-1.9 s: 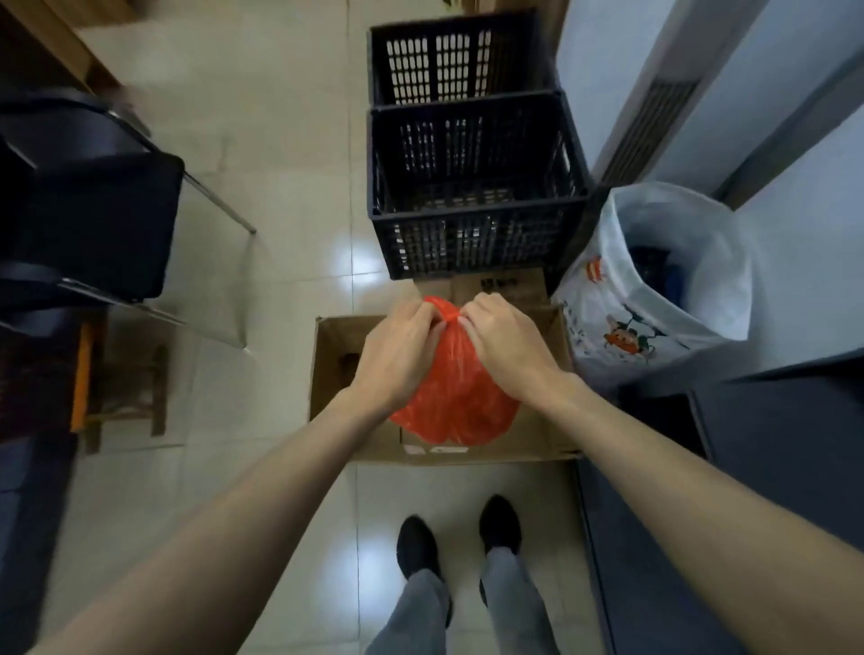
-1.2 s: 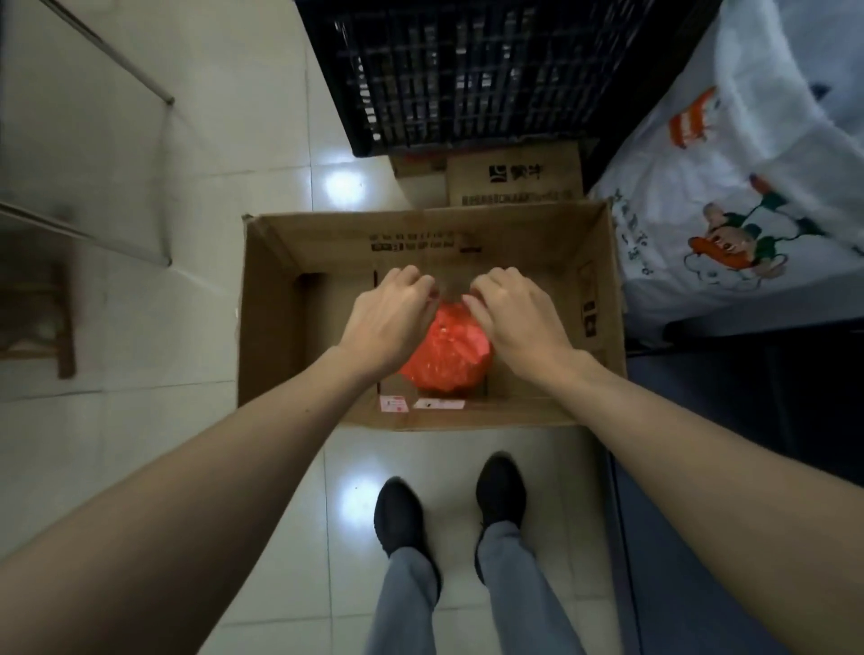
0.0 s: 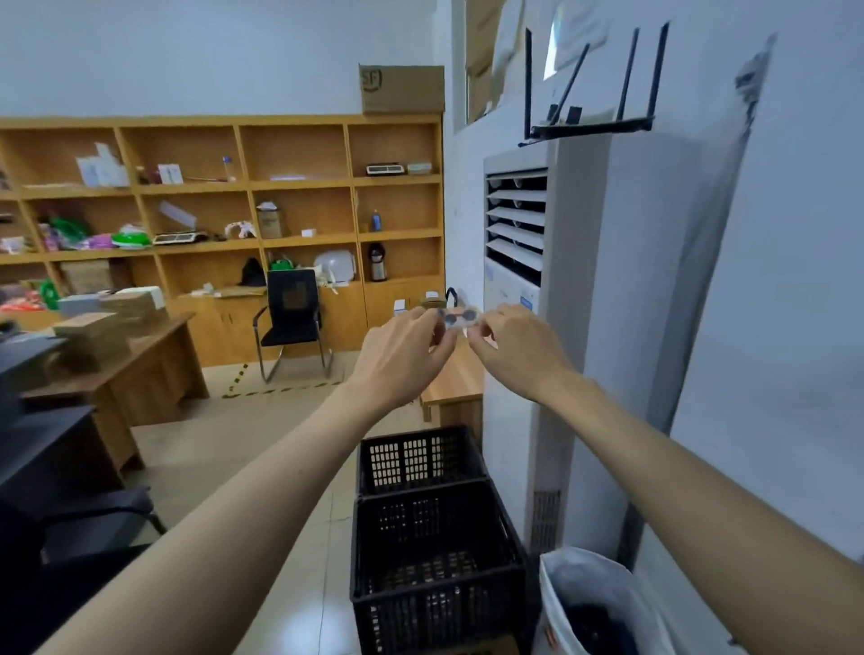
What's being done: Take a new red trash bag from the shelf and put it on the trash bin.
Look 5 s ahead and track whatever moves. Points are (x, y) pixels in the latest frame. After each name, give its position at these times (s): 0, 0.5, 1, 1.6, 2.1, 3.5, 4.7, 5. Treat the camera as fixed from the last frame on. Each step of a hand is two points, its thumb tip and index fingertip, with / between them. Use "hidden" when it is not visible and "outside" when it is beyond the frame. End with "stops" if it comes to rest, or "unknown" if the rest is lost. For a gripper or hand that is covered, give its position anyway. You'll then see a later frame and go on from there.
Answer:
left hand: (457, 326)/(440, 340) (648, 364)/(618, 373) unknown
right hand: (474, 327)/(483, 341) (683, 372)/(708, 410) unknown

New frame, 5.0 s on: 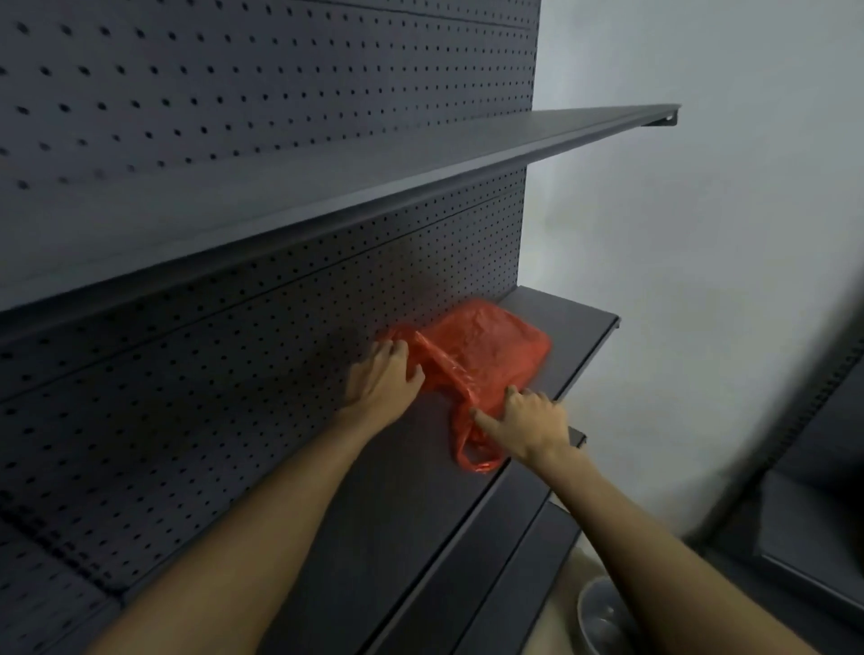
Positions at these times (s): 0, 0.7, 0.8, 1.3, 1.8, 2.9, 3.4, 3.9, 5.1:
empty red plastic bag: (473, 362) (485, 364) (492, 369) (612, 387) (712, 456) (647, 594) (631, 617) (641, 629) (622, 627)
left hand: (419, 361)/(405, 354) (428, 390)/(425, 351) (430, 385)/(430, 359) (562, 374)/(566, 374) (689, 453)/(674, 426) (620, 579)/(615, 577) (608, 600)/(605, 600) (617, 611)/(617, 616) (601, 588)/(593, 569)
right hand: (470, 405)/(510, 406) (520, 424)/(536, 414) (540, 423)/(554, 411) (701, 445)/(701, 431) (821, 525)/(803, 503) (703, 643)/(692, 636) outside outside (656, 646)/(658, 625)

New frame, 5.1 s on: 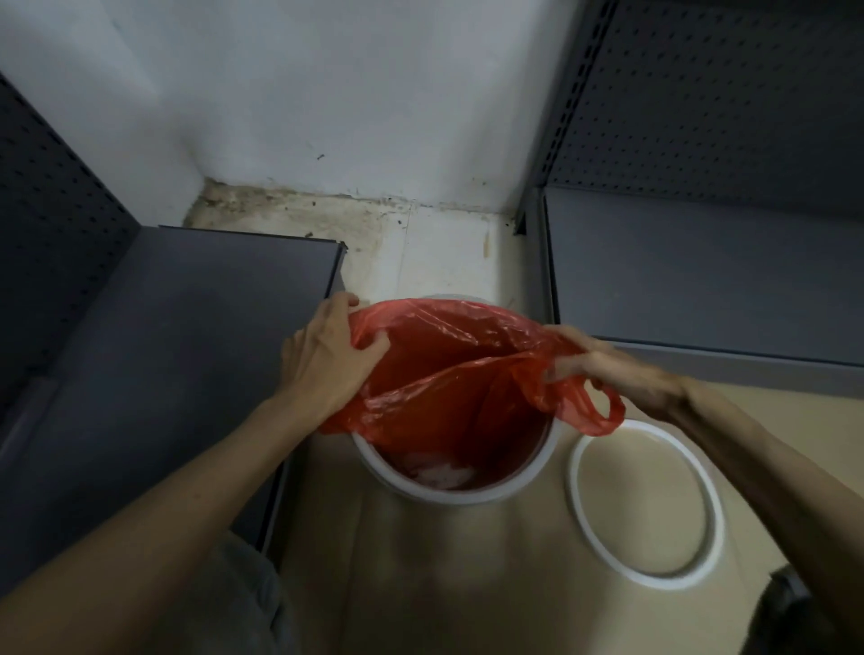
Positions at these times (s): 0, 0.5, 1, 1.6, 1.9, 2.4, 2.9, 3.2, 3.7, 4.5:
empty red plastic bag: (456, 381) (449, 378) (450, 363) (448, 364) (449, 366) (451, 388) (455, 404) (450, 373) (446, 350) (449, 352)
gray trash bin: (454, 412) (454, 412) (454, 412) (454, 412) (454, 412) (457, 429) (462, 439) (456, 403) (450, 380) (440, 376)
left hand: (389, 329)/(361, 300) (405, 350)/(413, 319) (443, 387)/(417, 293) (440, 381)/(409, 303) (426, 395)/(394, 302) (419, 490)/(399, 336) (416, 534)/(374, 358) (415, 487)/(374, 332) (410, 457)/(388, 326) (361, 355)/(369, 345)
right hand: (539, 382)/(524, 336) (526, 341)/(510, 338) (500, 378)/(529, 319) (521, 379)/(508, 316) (519, 391)/(522, 322) (531, 477)/(534, 356) (534, 509)/(544, 351) (528, 468)/(538, 328) (517, 452)/(543, 317) (562, 364)/(563, 359)

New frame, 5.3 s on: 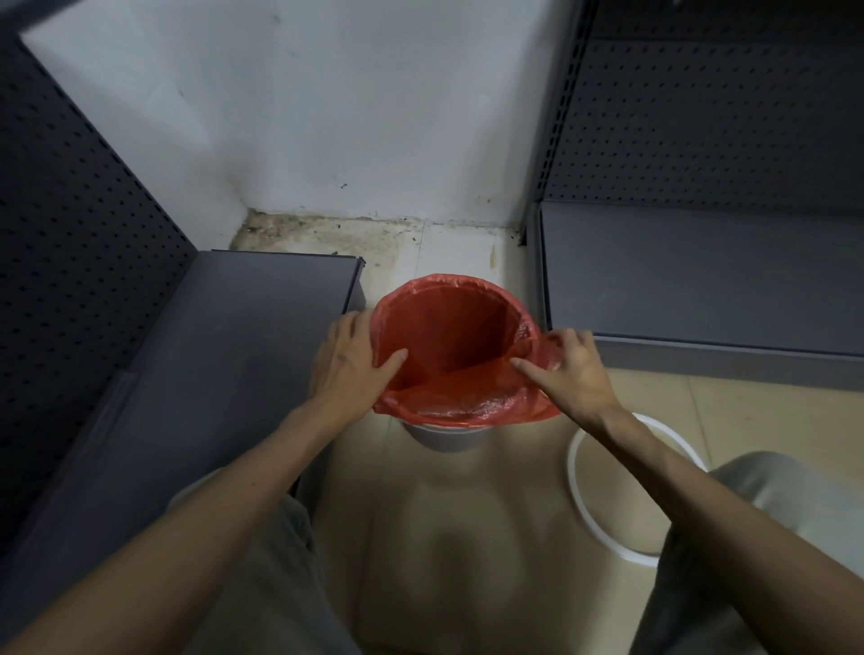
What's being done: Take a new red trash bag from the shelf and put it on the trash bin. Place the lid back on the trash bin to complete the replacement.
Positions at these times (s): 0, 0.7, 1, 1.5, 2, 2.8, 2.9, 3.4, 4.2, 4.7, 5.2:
empty red plastic bag: (455, 351) (445, 341) (427, 338) stops
white plastic ring lid: (637, 488) (637, 488) (637, 488) (637, 488) (640, 489) (739, 383) (706, 348) (476, 324) (451, 351) stops
left hand: (408, 348)/(376, 310) (518, 410)/(500, 388) (613, 383)/(596, 370) (621, 445)/(605, 429) (592, 437)/(594, 422) (645, 320)/(641, 311) (611, 292)/(608, 282) (389, 292)/(389, 284) (381, 331)/(386, 296) (385, 335)/(395, 307) (435, 411)/(380, 325)
right hand: (512, 362)/(541, 338) (519, 400)/(513, 374) (640, 374)/(652, 372) (696, 495)/(714, 499) (700, 530)/(714, 534) (852, 416)/outside (819, 372)/(836, 374) (562, 312)/(573, 306) (523, 330)/(518, 303) (521, 329)/(512, 300) (483, 400)/(525, 318)

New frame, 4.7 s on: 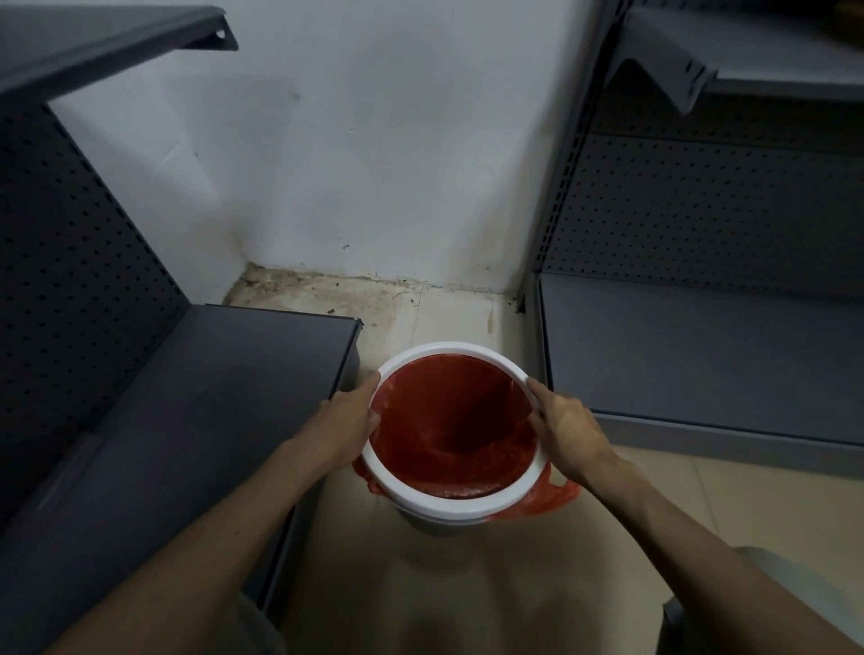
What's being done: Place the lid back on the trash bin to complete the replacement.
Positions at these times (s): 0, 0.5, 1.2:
left hand: (383, 408)/(395, 377) (436, 502)/(380, 399) (417, 490)/(380, 380)
right hand: (528, 408)/(518, 376) (490, 491)/(533, 397) (495, 492)/(528, 383)

